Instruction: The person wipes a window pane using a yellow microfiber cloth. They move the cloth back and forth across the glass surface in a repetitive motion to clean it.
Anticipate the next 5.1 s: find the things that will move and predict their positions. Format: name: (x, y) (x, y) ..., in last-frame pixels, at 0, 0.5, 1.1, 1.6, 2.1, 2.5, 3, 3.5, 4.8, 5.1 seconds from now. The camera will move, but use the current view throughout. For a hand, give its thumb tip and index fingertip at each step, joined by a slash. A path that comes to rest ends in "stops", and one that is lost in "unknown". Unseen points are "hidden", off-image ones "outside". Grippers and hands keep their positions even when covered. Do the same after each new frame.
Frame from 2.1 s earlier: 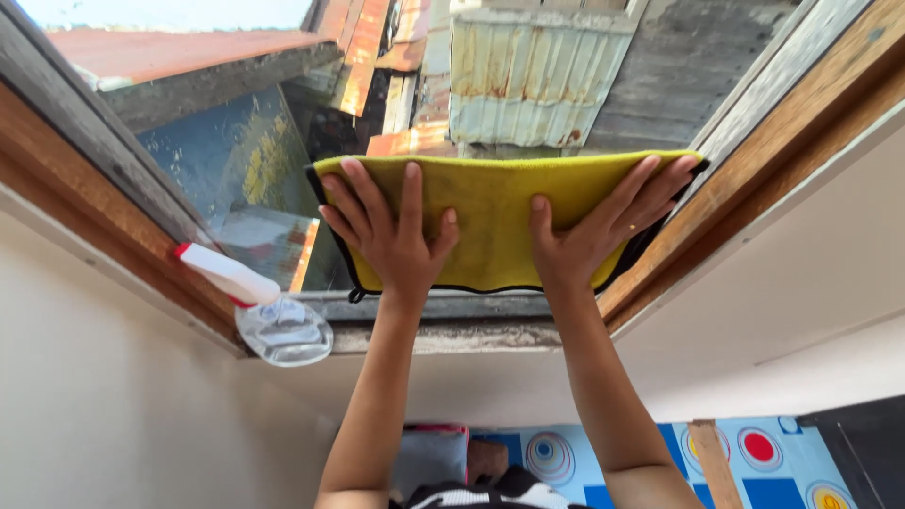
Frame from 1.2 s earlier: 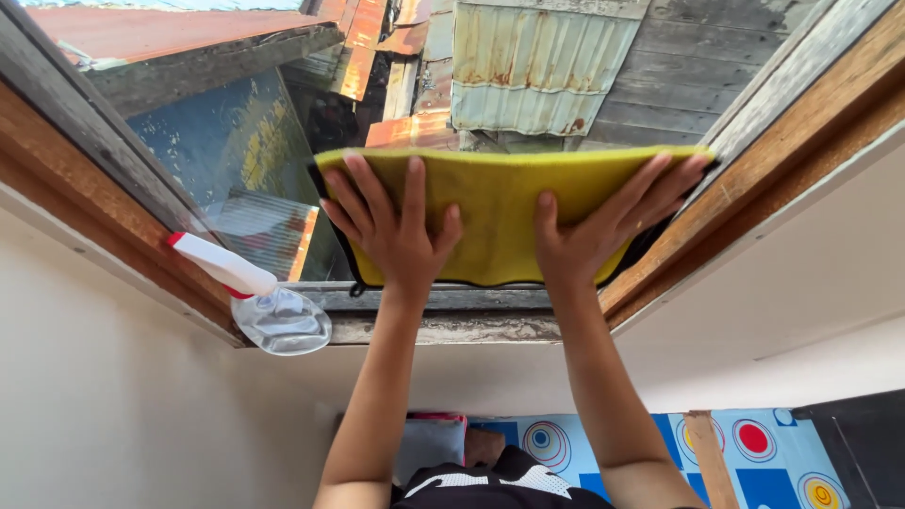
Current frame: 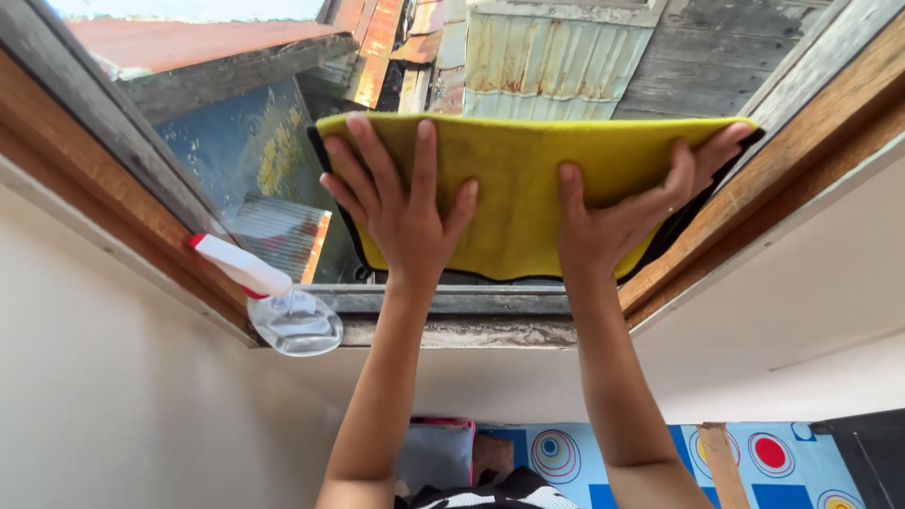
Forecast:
yellow microfiber cloth: (518, 198) (536, 165) (545, 165) (542, 164) (535, 187) (521, 188) (529, 150) (526, 173) (519, 233) (515, 173)
left hand: (475, 178)/(424, 126) (491, 139)/(423, 75) (499, 148)/(427, 80) (491, 137)/(422, 76) (489, 164)/(428, 109) (482, 164)/(426, 116) (484, 121)/(415, 56) (478, 151)/(414, 101) (481, 215)/(433, 166) (463, 151)/(400, 98)
right hand: (573, 162)/(677, 138) (591, 134)/(727, 89) (598, 138)/(744, 90) (592, 141)/(721, 85) (584, 163)/(708, 121) (557, 171)/(702, 124) (575, 138)/(742, 80) (574, 149)/(717, 102) (555, 216)/(661, 176) (564, 153)/(713, 96)

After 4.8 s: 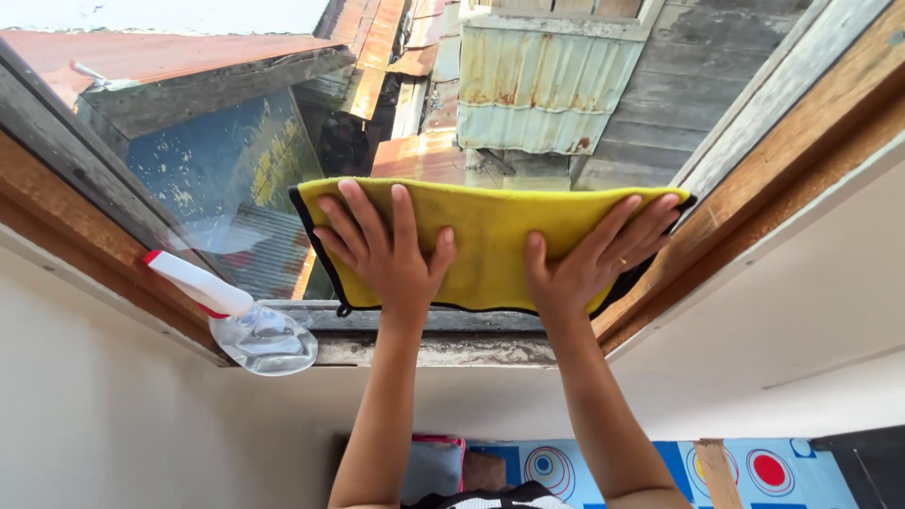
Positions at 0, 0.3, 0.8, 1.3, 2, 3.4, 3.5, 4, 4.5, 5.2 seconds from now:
yellow microfiber cloth: (491, 250) (481, 189) (461, 221) (456, 225) (465, 195) (435, 224) (435, 224) (476, 206) (500, 233) (517, 247)
left hand: (452, 231)/(400, 180) (430, 166)/(359, 110) (423, 205)/(364, 162) (413, 207)/(355, 162) (415, 183)/(350, 130) (390, 200)/(336, 154) (387, 200)/(336, 154) (427, 185)/(370, 135) (471, 208)/(422, 157) (471, 220)/(426, 180)
right hand: (529, 233)/(638, 191) (533, 168)/(685, 108) (512, 199)/(630, 162) (503, 206)/(617, 164) (517, 173)/(653, 120) (488, 203)/(584, 159) (488, 203)/(584, 159) (533, 179)/(661, 133) (529, 204)/(663, 159) (568, 223)/(661, 191)

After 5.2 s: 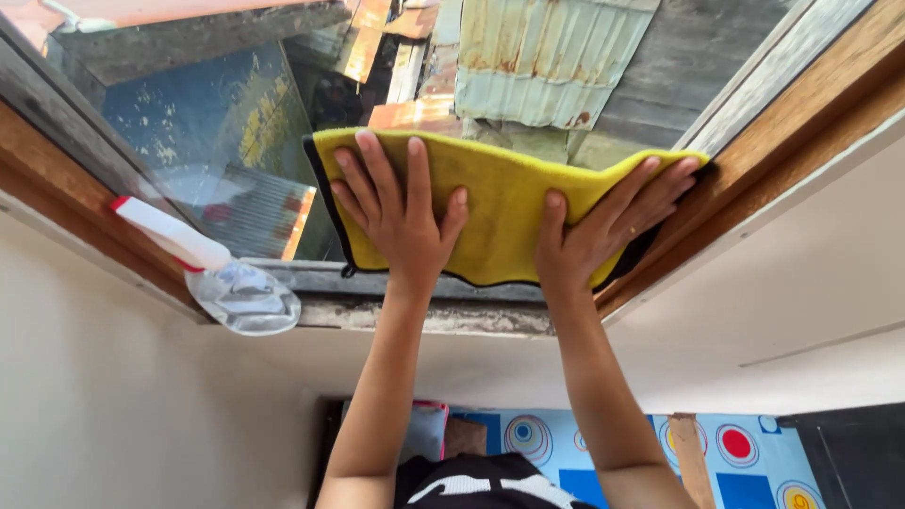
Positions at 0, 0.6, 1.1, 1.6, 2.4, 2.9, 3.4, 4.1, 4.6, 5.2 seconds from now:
yellow microfiber cloth: (506, 218) (501, 204) (494, 241) (494, 223) (503, 205) (486, 265) (480, 277) (498, 183) (484, 174) (455, 177)
left hand: (460, 188)/(414, 144) (464, 170)/(397, 120) (463, 224)/(410, 171) (465, 195)/(399, 131) (458, 178)/(389, 128) (462, 243)/(419, 201) (456, 250)/(420, 211) (467, 147)/(416, 80) (445, 154)/(386, 93) (414, 155)/(349, 96)
right hand: (560, 194)/(657, 163) (552, 183)/(661, 147) (526, 222)/(631, 192) (529, 211)/(641, 171) (556, 184)/(661, 146) (518, 250)/(583, 222) (500, 266)/(571, 242) (544, 164)/(677, 126) (533, 155)/(674, 115) (504, 157)/(635, 117)

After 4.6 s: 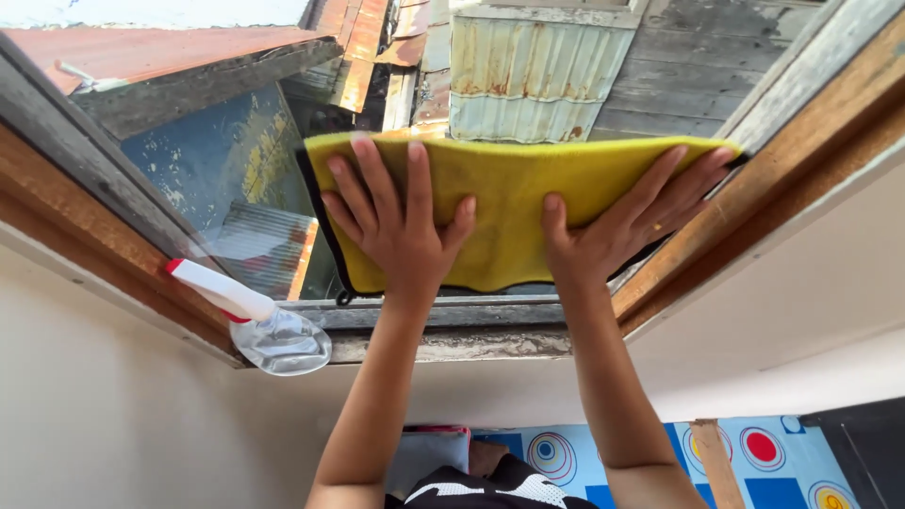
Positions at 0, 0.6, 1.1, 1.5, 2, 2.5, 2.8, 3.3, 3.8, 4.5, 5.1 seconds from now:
yellow microfiber cloth: (511, 215) (485, 221) (466, 237) (460, 217) (454, 239) (437, 232) (451, 209) (486, 241) (469, 244) (478, 225) (485, 229)
left hand: (471, 197)/(415, 148) (443, 200)/(382, 154) (431, 221)/(371, 171) (415, 195)/(350, 145) (419, 214)/(365, 171) (398, 205)/(337, 158) (408, 190)/(342, 144) (441, 221)/(397, 180) (417, 215)/(385, 163) (416, 212)/(369, 157) (421, 213)/(363, 169)
right hand: (554, 195)/(684, 153) (529, 198)/(650, 159) (500, 222)/(609, 167) (504, 191)/(621, 152) (501, 210)/(593, 170) (458, 211)/(551, 154) (488, 168)/(641, 133) (545, 203)/(647, 168) (520, 217)/(593, 162) (515, 163)/(599, 97) (542, 172)/(664, 115)

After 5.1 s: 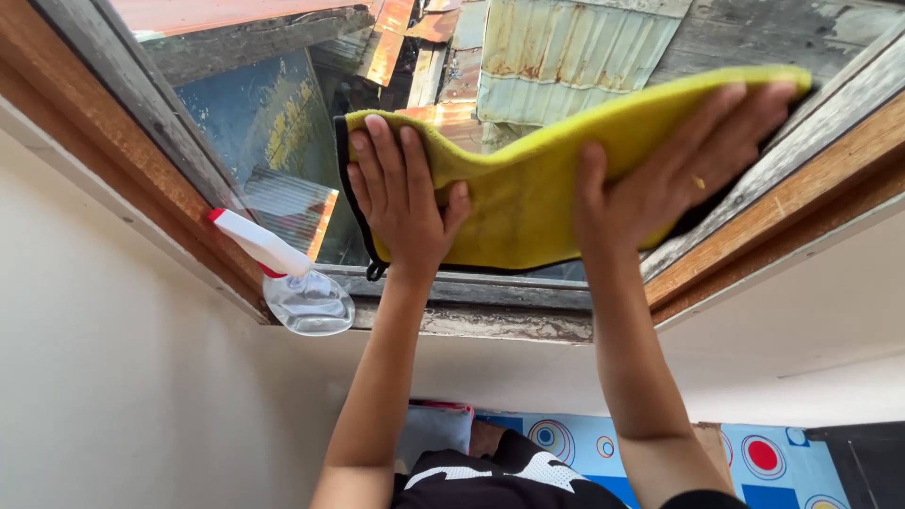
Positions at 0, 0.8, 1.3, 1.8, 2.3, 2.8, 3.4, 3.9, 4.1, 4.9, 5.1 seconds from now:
yellow microfiber cloth: (527, 202) (488, 212) (514, 201) (525, 207) (531, 205) (532, 203) (524, 210) (490, 219) (521, 205) (507, 190) (469, 206)
left hand: (460, 182)/(407, 132) (463, 189)/(412, 135) (462, 196)/(416, 143) (462, 194)/(410, 143) (466, 191)/(409, 141) (465, 190)/(409, 143) (460, 189)/(404, 140) (457, 195)/(407, 137) (460, 191)/(407, 137) (444, 193)/(401, 145) (446, 196)/(393, 136)
right hand: (595, 148)/(736, 95) (499, 203)/(558, 133) (557, 149)/(673, 88) (613, 171)/(729, 132) (611, 189)/(719, 159) (603, 193)/(710, 154) (595, 197)/(693, 164) (525, 221)/(568, 180) (592, 182)/(722, 137) (563, 134)/(663, 77) (486, 192)/(510, 134)

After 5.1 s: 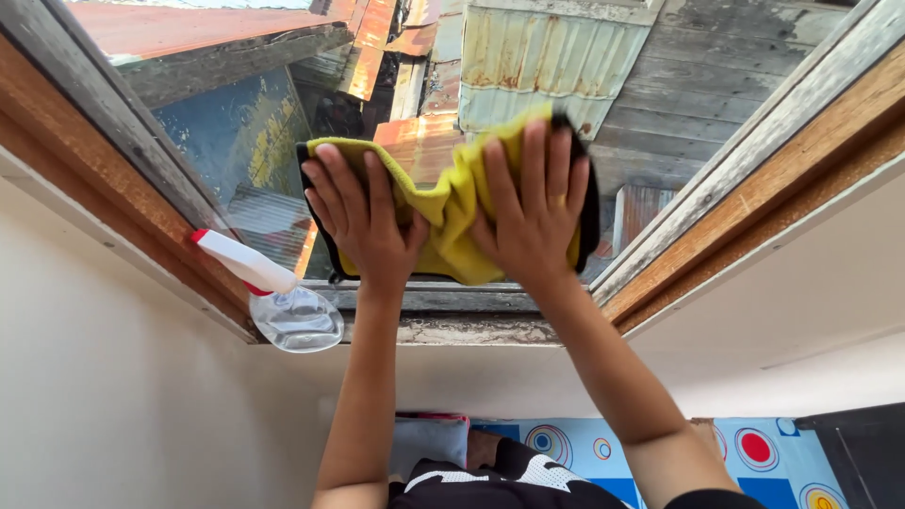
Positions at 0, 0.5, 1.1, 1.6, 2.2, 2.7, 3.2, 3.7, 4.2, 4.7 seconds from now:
yellow microfiber cloth: (450, 215) (449, 189) (444, 200) (462, 219) (466, 231) (448, 246) (428, 229) (463, 236) (452, 256) (415, 232)
left hand: (426, 206)/(372, 151) (424, 200)/(364, 142) (386, 206)/(347, 162) (401, 211)/(358, 167) (404, 219)/(373, 176) (403, 223)/(372, 180) (391, 221)/(368, 179) (397, 227)/(367, 184) (396, 230)/(365, 190) (389, 236)/(363, 181)
right hand: (465, 201)/(485, 144) (457, 148)/(502, 47) (457, 147)/(510, 72) (509, 164)/(611, 106) (544, 190)/(632, 154) (479, 235)/(534, 188) (435, 188)/(467, 134) (528, 186)/(604, 147) (495, 238)/(583, 207) (420, 237)/(428, 178)

